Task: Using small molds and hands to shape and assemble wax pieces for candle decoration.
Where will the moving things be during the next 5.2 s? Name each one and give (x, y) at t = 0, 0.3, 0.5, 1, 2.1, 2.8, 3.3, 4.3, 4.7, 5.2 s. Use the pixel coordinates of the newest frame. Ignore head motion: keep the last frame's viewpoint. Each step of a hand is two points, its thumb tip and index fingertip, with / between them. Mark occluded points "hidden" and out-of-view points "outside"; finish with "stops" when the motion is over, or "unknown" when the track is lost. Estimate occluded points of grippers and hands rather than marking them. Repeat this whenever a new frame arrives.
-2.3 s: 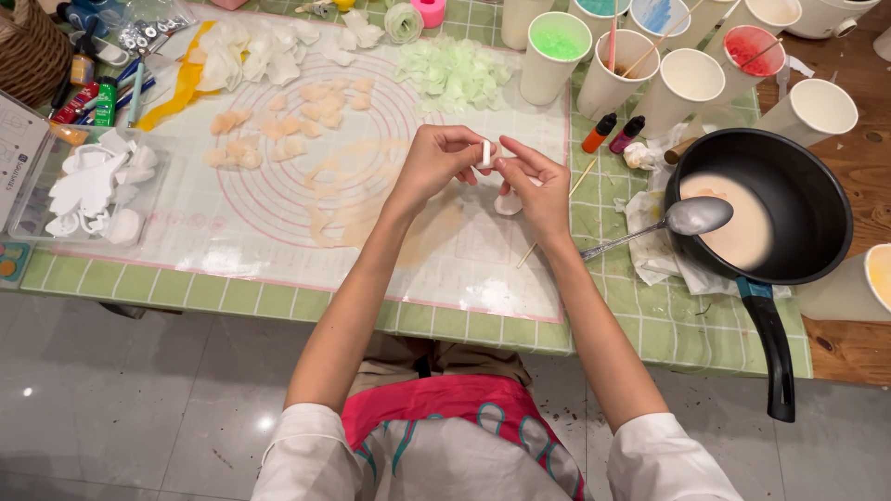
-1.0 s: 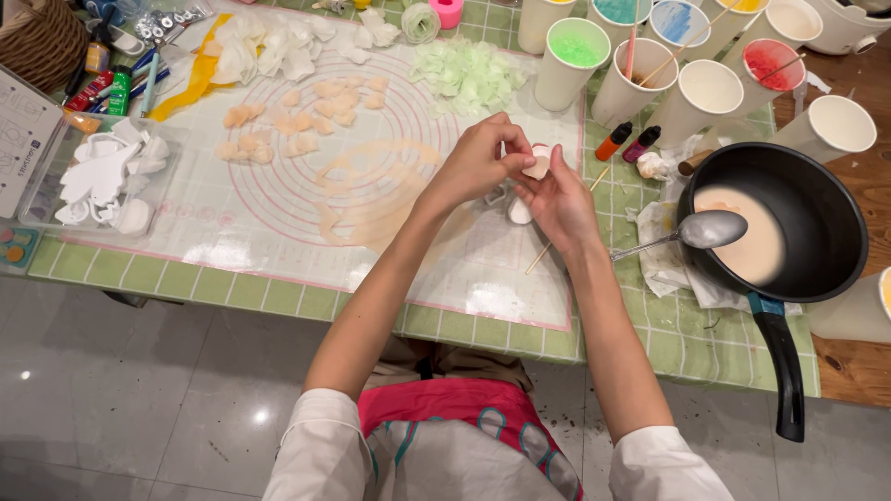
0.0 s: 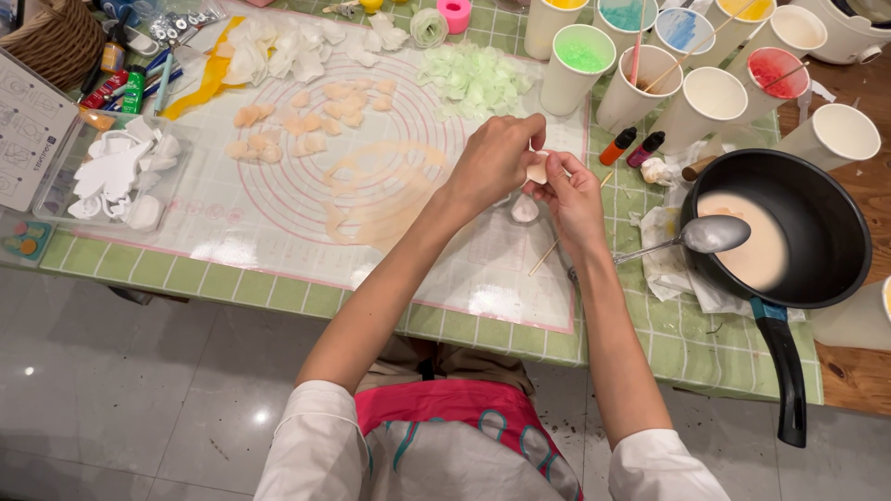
white petal mold, concave half: (539, 168) (558, 157) (559, 155) (559, 151) (555, 157) (548, 170) (565, 160) (550, 176) (546, 157) (582, 147)
white petal mold, convex half: (525, 209) (525, 209) (525, 209) (520, 175) (550, 145) (543, 163) (562, 149) (546, 168) (540, 151) (533, 162)
thin peach wax petal: (536, 171) (558, 156) (559, 152) (559, 148) hidden hidden hidden hidden hidden (582, 143)
left hand: (547, 160)/(530, 145) (501, 189)/(510, 169) (494, 211)/(510, 183) (521, 196)/(534, 157) (566, 171)/(531, 113) (556, 165)/(561, 153) (569, 170)/(560, 124) (552, 174)/(551, 165) (530, 144)/(528, 121) (531, 151)/(529, 153)
right hand: (554, 154)/(534, 158) (580, 149)/(559, 149) (581, 149)/(561, 149) (580, 151)/(563, 140) (587, 158)/(555, 136) (564, 170)/(549, 163) (576, 164)/(568, 140) (578, 157)/(548, 152) (567, 155)/(556, 122) (596, 154)/(586, 128)

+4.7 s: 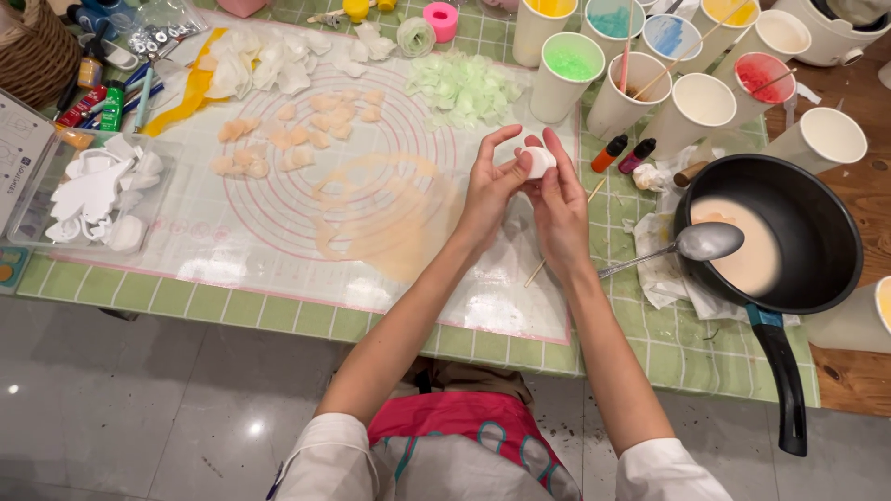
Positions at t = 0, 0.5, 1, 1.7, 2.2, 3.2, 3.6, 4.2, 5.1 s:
white petal-shaped outline cutter: hidden (498, 208) (498, 208) (498, 208) (498, 208) (498, 208) (498, 208) (498, 208) (450, 188)
white petal mold, concave half: (540, 166) (576, 156) (551, 169) (558, 206) (561, 204) (575, 205) (565, 207) stops
white petal mold, convex half: (535, 160) (528, 171) (538, 208) stops
thin peach wax petal: hidden (576, 151) (548, 166) (531, 162) (528, 170) (537, 167) (485, 161) (270, 181) (276, 182)
left hand: (525, 153)/(522, 130) (525, 160)/(523, 162) (540, 164)/(540, 153) (521, 159)/(517, 163) (525, 161)/(528, 158) (528, 163)/(528, 166) (476, 153)/(478, 155) (270, 173)/(259, 173) (464, 210)/(452, 184)
right hand: (561, 164)/(550, 130) (590, 163)/(579, 136) (562, 172)/(555, 151) (526, 187)/(534, 173) (533, 183)/(535, 174) (548, 178)/(553, 172) (540, 186)/(546, 164) (539, 188)/(537, 177) (542, 185)/(539, 177)

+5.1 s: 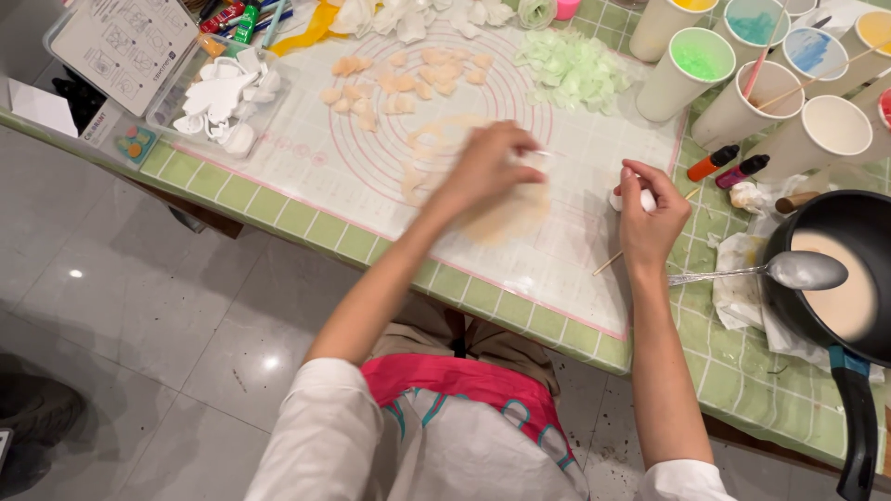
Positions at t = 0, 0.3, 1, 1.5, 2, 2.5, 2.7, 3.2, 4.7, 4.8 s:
white petal-shaped outline cutter: (533, 157) (445, 174) (448, 184) (454, 180) (457, 184) (455, 181) (451, 179) (452, 176) (453, 183) (456, 182)
white petal mold, concave half: (646, 200) (596, 200) hidden hidden hidden hidden hidden hidden hidden hidden
left hand: (542, 181)/(536, 154) (452, 195)/(440, 173) (444, 202)/(445, 177) (441, 189)/(446, 173) (445, 186)/(448, 174) (449, 193)/(450, 172) (449, 191)/(444, 168) (449, 193)/(451, 173) (446, 196)/(453, 189) (447, 195)/(458, 186)
right hand: (628, 171)/(626, 163) (573, 181)/(569, 167) (456, 196)/(460, 179) (458, 194)/(463, 176) (456, 194)/(463, 188) (461, 192)/(464, 180) (462, 196)/(460, 167) (455, 209)/(465, 174) stops

